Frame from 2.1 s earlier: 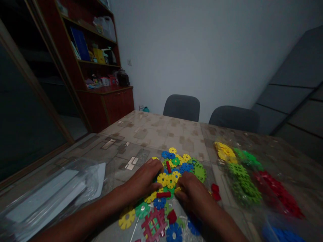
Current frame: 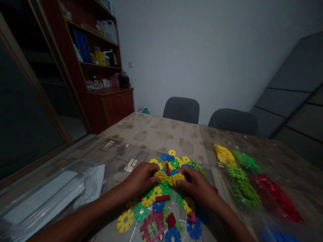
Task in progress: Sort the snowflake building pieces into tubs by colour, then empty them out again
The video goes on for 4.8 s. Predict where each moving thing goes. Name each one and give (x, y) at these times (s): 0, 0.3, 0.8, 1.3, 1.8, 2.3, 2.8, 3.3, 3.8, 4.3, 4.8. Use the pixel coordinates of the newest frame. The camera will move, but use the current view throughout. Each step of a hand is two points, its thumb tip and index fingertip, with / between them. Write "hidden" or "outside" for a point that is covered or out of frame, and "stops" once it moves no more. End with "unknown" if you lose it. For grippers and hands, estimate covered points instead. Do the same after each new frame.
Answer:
bunch of yellow snowflake pieces: (169, 179) (169, 181) (207, 156) (225, 153) hidden hidden hidden hidden hidden hidden hidden
bunch of green snowflake pieces: hidden hidden (165, 186) (165, 186) (165, 186) (165, 186) (165, 186) (159, 190) stops
left hand: (158, 180)/(156, 181) (164, 187)/(161, 183) (165, 178)/(168, 177) (162, 177)/(166, 178) (148, 176)/(152, 168) (150, 195)/(162, 181) (148, 181)/(150, 184) (148, 198)/(155, 191) (148, 193)/(148, 188) (142, 202)/(151, 186) (145, 199)/(151, 189)
right hand: (178, 181)/(181, 182) (173, 183)/(178, 182) (209, 157)/(212, 155) (230, 143)/(232, 143) (206, 180)/(199, 176) (190, 199)/(186, 200) (171, 190)/(165, 180) (175, 198)/(169, 188) (177, 196)/(172, 191) (174, 202)/(171, 193) (175, 198)/(172, 189)

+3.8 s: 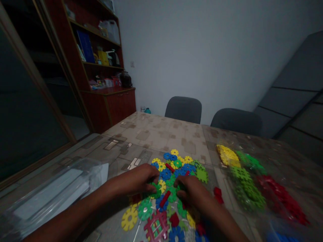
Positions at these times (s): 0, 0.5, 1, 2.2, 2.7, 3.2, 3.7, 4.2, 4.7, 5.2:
bunch of green snowflake pieces: (166, 188) (164, 189) (166, 189) (172, 178) (177, 174) (255, 150) (243, 155) hidden hidden hidden
left hand: (152, 193)/(152, 187) (145, 201)/(154, 186) (148, 198)/(154, 188) (165, 182)/(160, 175) (167, 174)/(161, 170) (160, 166)/(159, 170) (159, 167)/(158, 170) (159, 168)/(159, 171) stops
right hand: (180, 196)/(175, 191) (177, 202)/(174, 192) (179, 197)/(175, 189) (170, 179)/(171, 180) (177, 171)/(177, 172) (251, 147)/(251, 148) unknown

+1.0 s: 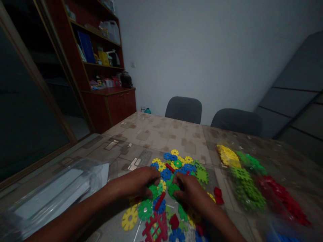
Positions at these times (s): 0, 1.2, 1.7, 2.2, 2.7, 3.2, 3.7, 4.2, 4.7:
bunch of green snowflake pieces: (166, 189) (172, 178) (177, 174) (255, 150) (243, 155) hidden hidden hidden hidden
left hand: (148, 198)/(154, 188) (165, 182)/(160, 175) (167, 174)/(161, 170) (160, 166)/(159, 170) (159, 167)/(158, 170) (159, 168)/(159, 171) stops
right hand: (179, 197)/(175, 189) (170, 179)/(171, 180) (177, 171)/(177, 173) (251, 148)/(251, 148) unknown

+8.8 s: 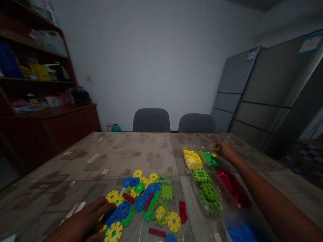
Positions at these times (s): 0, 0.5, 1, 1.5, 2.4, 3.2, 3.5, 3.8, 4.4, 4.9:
bunch of yellow snowflake pieces: hidden hidden hidden hidden (173, 231) (168, 233) (165, 234) (166, 233) (163, 224) (136, 239)
right hand: (211, 148)/(212, 146) (194, 146)/(195, 144) outside outside (174, 232)/(170, 236) (172, 231)/(168, 236) (169, 235)/(165, 232) (174, 238)/(172, 229) (168, 227)/(167, 223) (146, 238)/(151, 238)

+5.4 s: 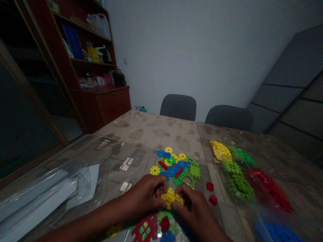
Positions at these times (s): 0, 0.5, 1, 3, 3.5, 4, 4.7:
large yellow snowflake piece: (114, 230) (114, 230) (114, 230) (114, 230) (119, 224) (149, 206) (150, 210)
red window panel piece: (145, 229) (145, 229) (145, 229) (145, 229) (145, 229) (152, 233) (154, 231)
left hand: (165, 206)/(164, 197) (152, 182)/(155, 177) (157, 192)/(162, 188) (128, 217)/(143, 195) (104, 236)/(139, 194) (143, 219)/(159, 199) (157, 204)/(166, 197)
right hand: (174, 204)/(177, 203) (173, 197)/(170, 187) (175, 202)/(175, 198) unknown

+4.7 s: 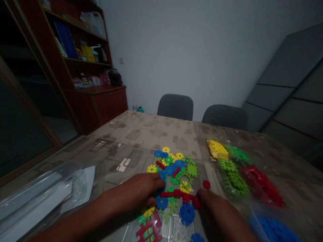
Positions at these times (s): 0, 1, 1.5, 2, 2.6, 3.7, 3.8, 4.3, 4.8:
small red connector block: (186, 198) (180, 198) (255, 171) hidden hidden hidden hidden hidden hidden
red stick piece: (168, 194) (168, 194) (168, 194) (168, 194) (168, 194) (165, 195) (167, 195) (172, 202) (221, 169)
red stick piece: (191, 197) (191, 197) (191, 197) (191, 197) hidden (181, 195) (181, 195) (180, 212) (225, 172)
right hand: (205, 209)/(197, 209) (184, 201)/(179, 197) (253, 176)/(254, 178) (245, 179)/(238, 176) (181, 199)/(173, 180) (185, 200)/(183, 199) (182, 200)/(179, 198) (176, 190)/(167, 197) (225, 171)/(220, 171)

